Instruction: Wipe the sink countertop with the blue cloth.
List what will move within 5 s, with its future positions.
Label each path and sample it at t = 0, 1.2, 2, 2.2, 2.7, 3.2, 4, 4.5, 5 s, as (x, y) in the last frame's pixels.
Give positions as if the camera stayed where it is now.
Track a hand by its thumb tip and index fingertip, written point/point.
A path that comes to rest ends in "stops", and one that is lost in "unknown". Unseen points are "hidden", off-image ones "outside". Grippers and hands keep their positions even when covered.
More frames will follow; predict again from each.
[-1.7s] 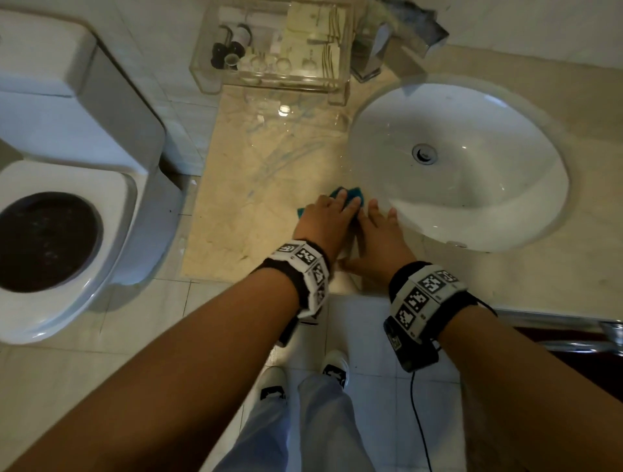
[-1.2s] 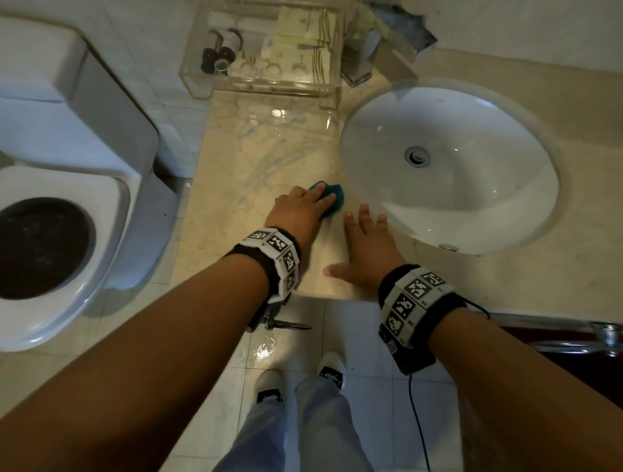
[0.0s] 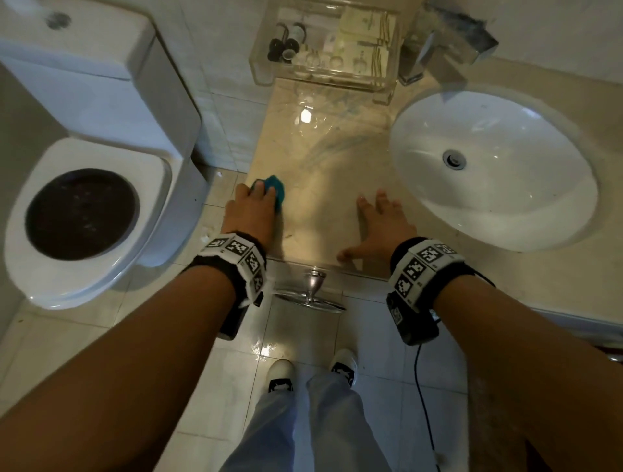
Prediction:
blue cloth: (274, 190) (281, 198) (354, 174) (334, 162) (357, 178) (351, 181) (307, 154) (324, 150) (335, 143)
left hand: (266, 214)/(270, 183) (279, 224)/(287, 195) (341, 192)/(352, 167) (319, 182)/(331, 156) (350, 202)/(361, 177) (339, 205)/(353, 176) (296, 182)/(306, 149) (315, 178)/(325, 151) (324, 162)/(334, 142)
right hand: (339, 258)/(362, 193) (339, 257)/(362, 194) (352, 234)/(371, 171) (352, 235)/(370, 170) (351, 234)/(370, 168) (352, 234)/(370, 168) (352, 235)/(382, 175) stops

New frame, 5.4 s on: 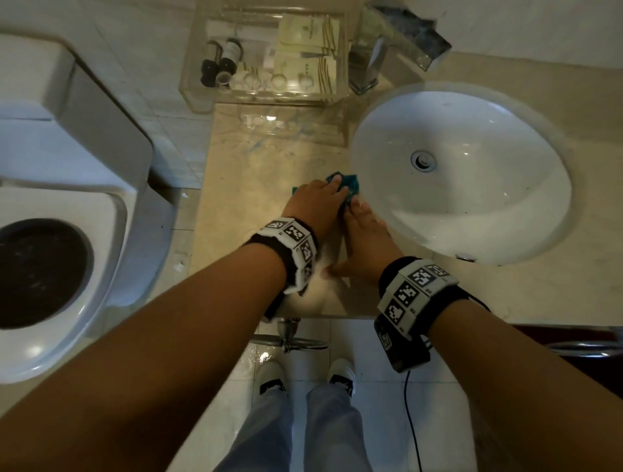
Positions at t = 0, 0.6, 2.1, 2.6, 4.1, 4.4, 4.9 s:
blue cloth: (345, 184) (332, 172) (277, 188) (268, 164) (236, 167) (298, 152) (310, 143)
left hand: (335, 203)/(349, 179) (317, 190)/(327, 167) (274, 236)/(291, 189) (265, 194)/(274, 164) (228, 190)/(235, 161) (291, 181)/(304, 150) (301, 168)/(313, 140)
right hand: (319, 271)/(345, 198) (320, 272)/(345, 199) (310, 258)/(331, 186) (310, 259)/(331, 186) (299, 230)/(318, 161) stops

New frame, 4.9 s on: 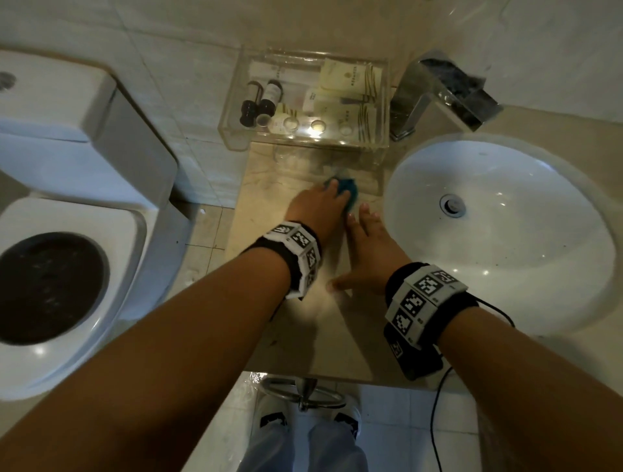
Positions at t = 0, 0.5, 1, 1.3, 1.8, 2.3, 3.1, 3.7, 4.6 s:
blue cloth: (345, 190) (339, 184) (321, 173) (319, 174) (290, 237) (365, 291) (297, 290) (441, 278) (507, 275)
left hand: (333, 214)/(347, 186) (330, 216)/(347, 190) (323, 202)/(335, 178) (317, 207)/(329, 174) (276, 272)/(300, 234) (361, 326)/(379, 295) (282, 292)/(295, 264) (439, 294)/(434, 213) (519, 220)/(513, 216)
right hand: (325, 285)/(351, 207) (325, 285)/(350, 207) (326, 285)/(350, 207) (327, 285)/(351, 207) (327, 288)/(352, 213) (354, 333)/(377, 270) (365, 325)/(362, 276) (459, 248)/(478, 211) (504, 278)/(483, 212)

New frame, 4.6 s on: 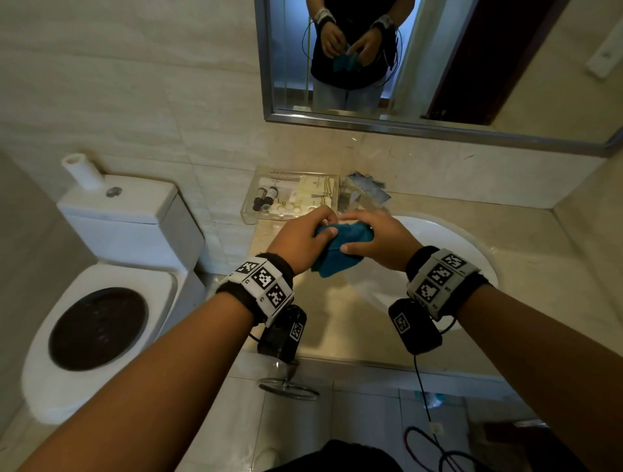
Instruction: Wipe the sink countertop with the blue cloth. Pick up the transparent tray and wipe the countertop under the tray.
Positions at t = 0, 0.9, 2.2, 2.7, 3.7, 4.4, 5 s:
blue cloth: (341, 247) (331, 246) (312, 215) (312, 219) (317, 224) stops
left hand: (334, 227)/(335, 227) (325, 228)/(322, 224) (257, 197)/(256, 187) (260, 200)/(250, 184) (264, 201)/(258, 196) (261, 201)/(258, 200) (256, 199)/(251, 196)
right hand: (336, 246)/(337, 230) (338, 224)/(333, 218) (309, 210)/(311, 198) (308, 217)/(313, 206) (314, 224)/(319, 212) stops

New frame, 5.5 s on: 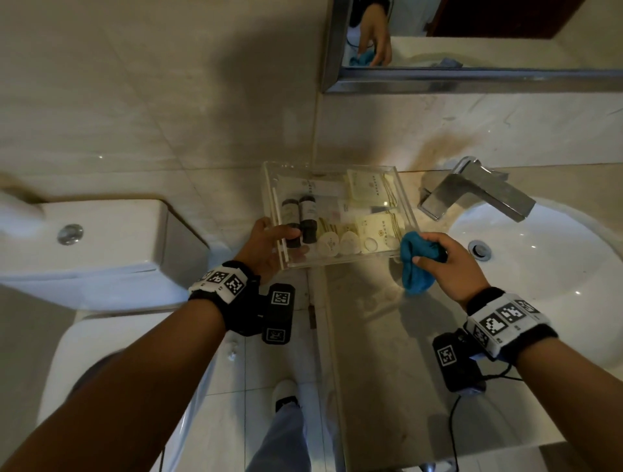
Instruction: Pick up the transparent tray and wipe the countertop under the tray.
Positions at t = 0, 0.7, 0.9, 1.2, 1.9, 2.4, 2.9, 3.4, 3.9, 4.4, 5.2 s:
blue cloth: (418, 262) (415, 246) (404, 252) (387, 245) (405, 239) (404, 241) (416, 237) (396, 240) (382, 253) (345, 257) (374, 237)
transparent tray of toiletries: (338, 214) (291, 212) (287, 212) (285, 213) (292, 218) (286, 220) (270, 219) (269, 210) stops
left hand: (300, 234)/(285, 221) (250, 246)/(240, 222) (244, 247)/(234, 222) (244, 249)/(233, 224) (249, 254)/(243, 228) (241, 261)/(231, 233) (228, 260)/(213, 229) (227, 251)/(213, 225) (228, 247)/(213, 225) (233, 253)/(214, 235) (235, 253)/(216, 233)
right hand: (413, 260)/(415, 237) (416, 237)/(422, 221) (396, 243)/(404, 229) (395, 258)/(389, 238) (409, 251)/(403, 234) (409, 252)/(398, 235) (422, 242)/(414, 227) (404, 255)/(393, 233) (394, 255)/(379, 235) (357, 267)/(339, 253) (378, 251)/(370, 234)

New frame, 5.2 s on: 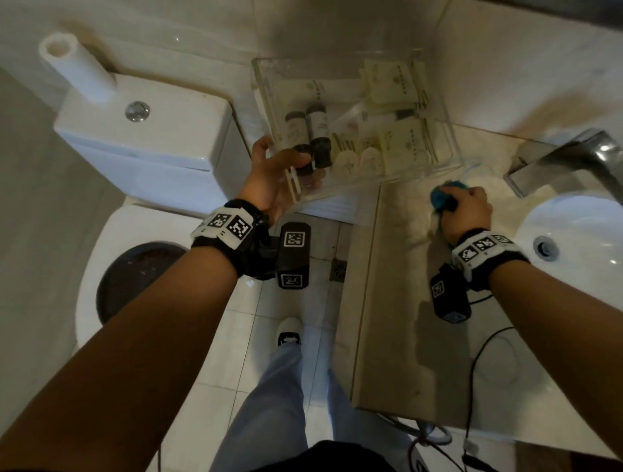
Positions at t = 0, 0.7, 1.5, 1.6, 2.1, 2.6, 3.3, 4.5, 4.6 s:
blue cloth: (445, 196) (404, 198) (469, 189) (473, 186) (473, 192) (468, 183) (445, 175) (437, 180) (454, 178)
transparent tray of toiletries: (353, 125) (354, 125) (320, 130) (320, 131) (327, 132) (321, 130) (310, 129) stops
left hand: (305, 163)/(287, 139) (306, 169)/(290, 144) (279, 171)/(258, 144) (277, 173)/(256, 143) (285, 169)/(264, 148) (280, 166)/(258, 142) (274, 168)/(248, 147) (269, 167)/(244, 147) (268, 166)/(242, 145)
right hand: (444, 212)/(441, 192) (410, 210)/(401, 189) (478, 194)/(478, 172) (476, 194)/(478, 174) (475, 201)/(477, 179) (476, 189)/(474, 169) (446, 187)/(440, 173) (445, 198)/(436, 182) (448, 187)/(448, 176)

